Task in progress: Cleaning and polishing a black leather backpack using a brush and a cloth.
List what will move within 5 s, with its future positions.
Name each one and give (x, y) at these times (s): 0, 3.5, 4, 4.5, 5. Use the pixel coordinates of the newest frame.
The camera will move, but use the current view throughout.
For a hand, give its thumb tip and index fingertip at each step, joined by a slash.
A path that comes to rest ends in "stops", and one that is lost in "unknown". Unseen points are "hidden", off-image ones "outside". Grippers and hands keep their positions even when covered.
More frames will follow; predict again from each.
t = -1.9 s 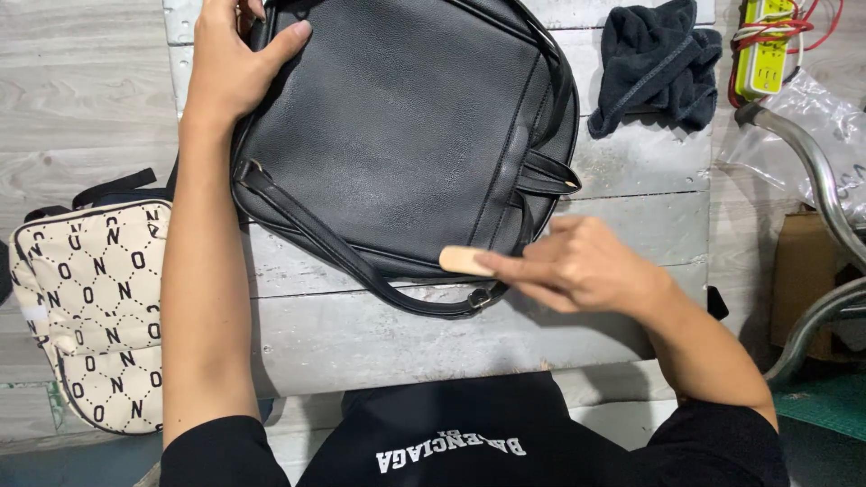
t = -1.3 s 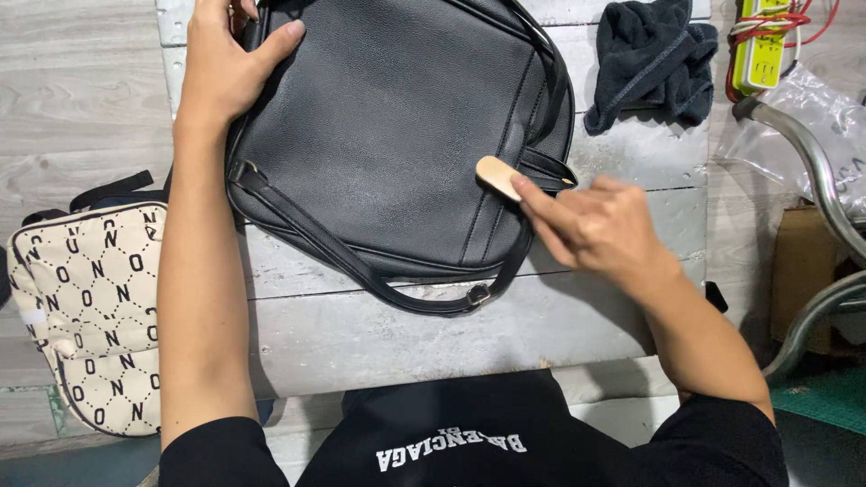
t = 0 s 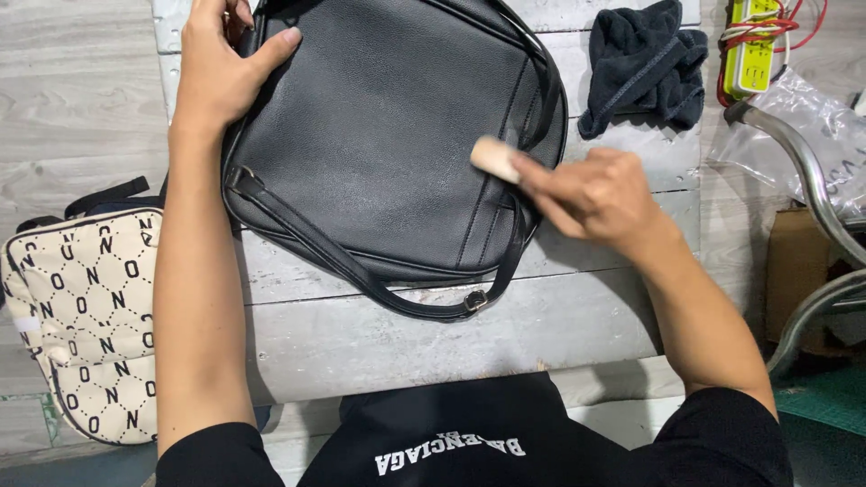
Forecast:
wooden-handled brush: (521, 172) (538, 161) (539, 157) (543, 152) (610, 100)
left hand: (291, 34)/(245, 23) (291, 27)/(258, 7) (292, 26)/(255, 19) (267, 8)/(241, 30) (266, 14)/(224, 50)
right hand: (537, 182)/(514, 165) (548, 173)/(532, 156) (547, 168)/(535, 145) (551, 177)/(538, 152) (613, 114)/(625, 75)

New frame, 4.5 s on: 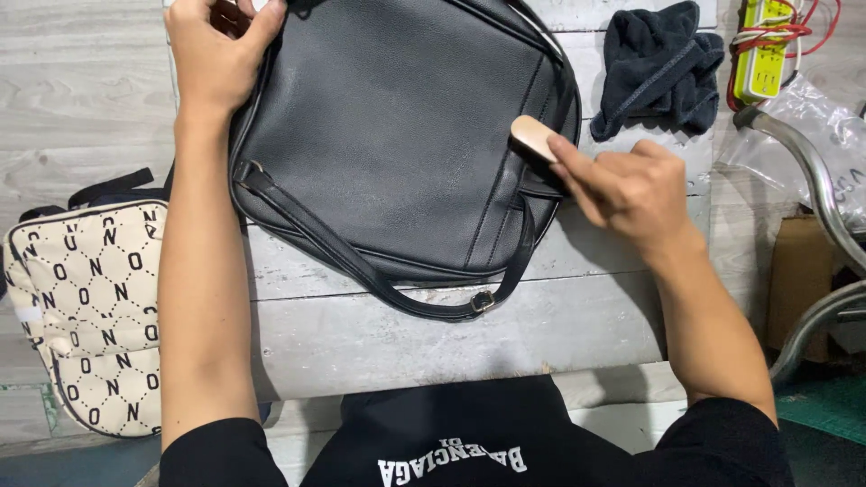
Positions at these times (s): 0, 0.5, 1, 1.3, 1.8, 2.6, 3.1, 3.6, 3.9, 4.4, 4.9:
wooden-handled brush: (555, 154) (626, 104) (590, 131) stops
dark cloth: (659, 72) (659, 72) (659, 72) (659, 72) (701, 57) (482, 188) (466, 213) (463, 227) (508, 137) (507, 100) (479, 188)
left hand: (280, 1)/(252, 22) (278, 7)/(235, 42) (278, 4)/(233, 38) (278, 6)/(238, 34) (279, 7)/(241, 40) (283, 7)/(251, 41) (303, 24)/(256, 43) stops
right hand: (562, 180)/(550, 154) (626, 118)/(641, 79) (584, 144)/(598, 116) (643, 78)/(705, 26) (696, 79)/(740, 36) (499, 214)/(490, 174) (480, 238)/(477, 202) (466, 248)/(474, 222) (505, 179)/(499, 147) (532, 123)/(527, 72) (488, 225)/(477, 182)

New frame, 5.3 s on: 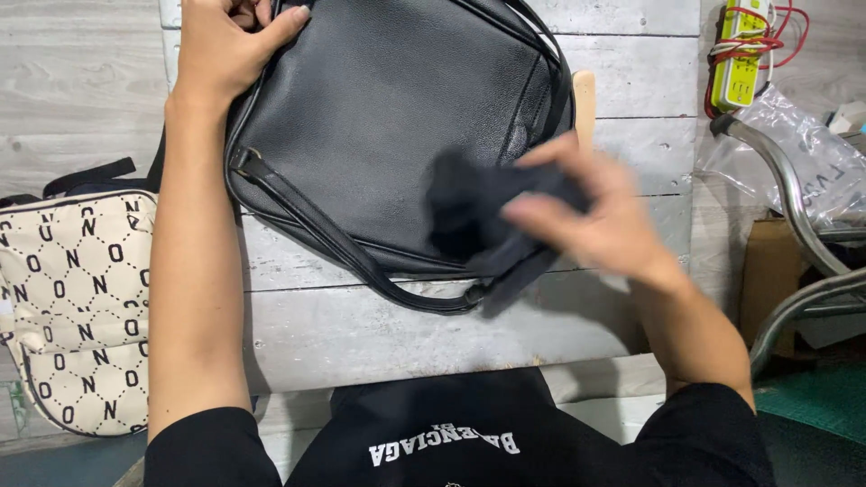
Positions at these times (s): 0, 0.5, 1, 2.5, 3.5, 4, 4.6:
wooden-handled brush: (585, 122) (585, 122) (585, 122) (585, 122) (585, 122) (585, 122) (602, 134)
dark cloth: (498, 219) (667, 74) (688, 72) stops
left hand: (305, 13)/(261, 30) (305, 9)/(263, 27) (304, 8)/(264, 27) (472, 195)/(471, 191) (511, 201)/(519, 152) (519, 199)/(517, 143) (512, 194)/(515, 124)
right hand: (523, 209)/(531, 172) (670, 56)/(697, 22) (600, 139)/(618, 138) (557, 188)/(588, 181) (553, 127)/(581, 91) (534, 127)/(538, 99) (591, 133)/(600, 90)

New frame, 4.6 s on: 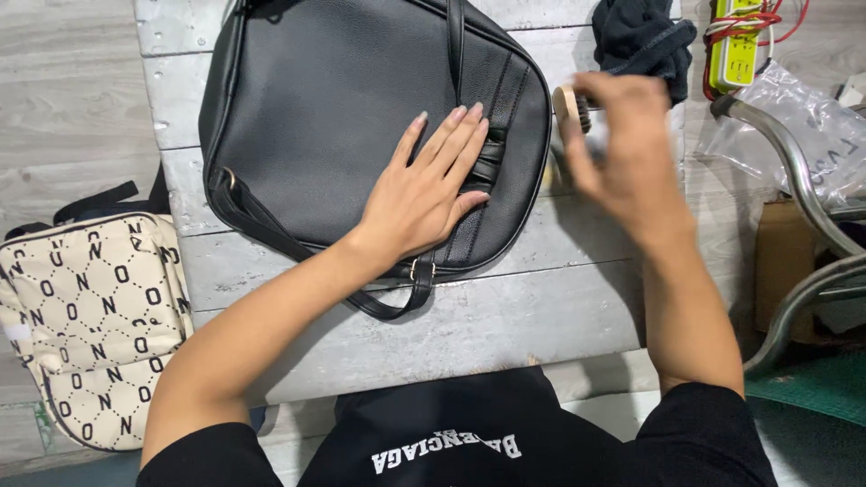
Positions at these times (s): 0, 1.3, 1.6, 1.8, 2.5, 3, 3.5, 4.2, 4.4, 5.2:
wooden-handled brush: (567, 130) (567, 118) (559, 120) (559, 120) (559, 120) (559, 120) (559, 120) (559, 120) (559, 120) (545, 120)
dark cloth: (644, 49) (644, 49) (644, 49) (627, 56) (520, 203) (494, 255) (517, 286) (618, 88) stops
right hand: (564, 129)/(567, 85) (565, 132)/(586, 112) (634, 69)/(660, 53) (619, 62)/(642, 13) (501, 207)/(511, 188) (483, 244)/(499, 231) (497, 266)/(491, 246) (589, 107)/(612, 107) (563, 140)/(577, 126) (538, 149)/(540, 94)

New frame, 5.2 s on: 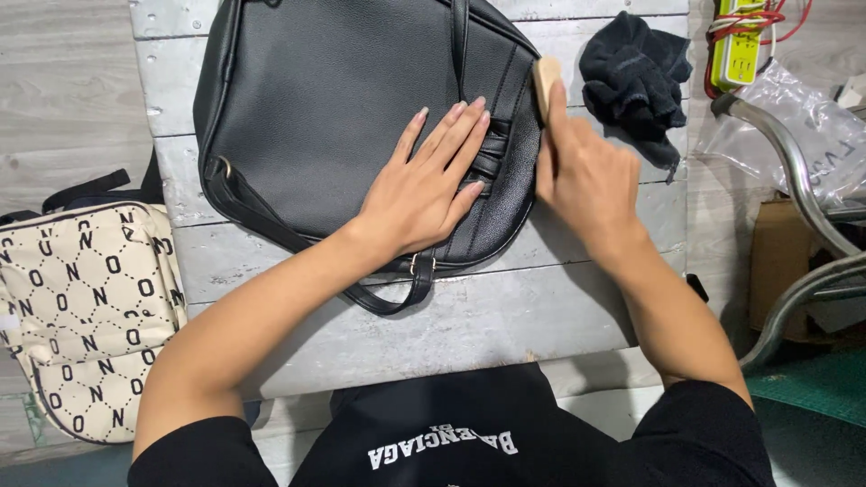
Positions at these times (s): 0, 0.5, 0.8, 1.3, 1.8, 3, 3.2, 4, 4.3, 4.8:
wooden-handled brush: (552, 114) (540, 141) (544, 134) (519, 201) (541, 155) (536, 206) (501, 258) (537, 130) (532, 136) (548, 119)
right hand: (544, 144)/(548, 87) (526, 172)/(536, 115) (530, 172)/(540, 115) (511, 218)/(524, 157) (527, 191)/(542, 131) (513, 258)/(528, 193) (508, 288)/(506, 227) (526, 163)/(534, 104) (515, 169)/(531, 112) (533, 167)/(547, 103)

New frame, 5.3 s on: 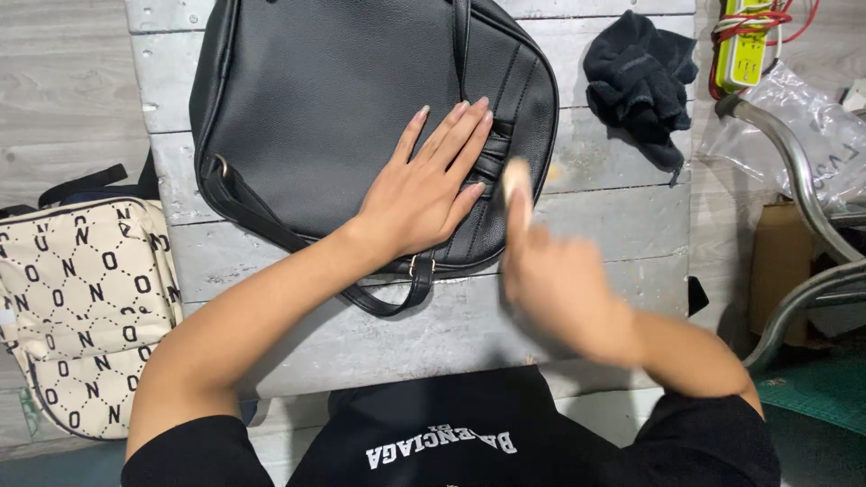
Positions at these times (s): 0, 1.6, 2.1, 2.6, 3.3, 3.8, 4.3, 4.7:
wooden-handled brush: (518, 212) (532, 157) (535, 158) (537, 158) (584, 90) (590, 93) (591, 104) (591, 104)
dark cloth: (640, 82) (640, 82) (640, 82) (640, 82) (640, 82) (640, 82) (640, 82) (641, 59)
left hand: (483, 185)/(491, 118) (396, 39)/(395, 7) unknown
right hand: (518, 254)/(520, 188) (519, 185)/(536, 129) (526, 187)/(541, 198) (532, 183)/(549, 196) (571, 110)/(588, 66) (578, 113)/(601, 67) (638, 69)/(694, 45) (627, 62)/(646, 47)

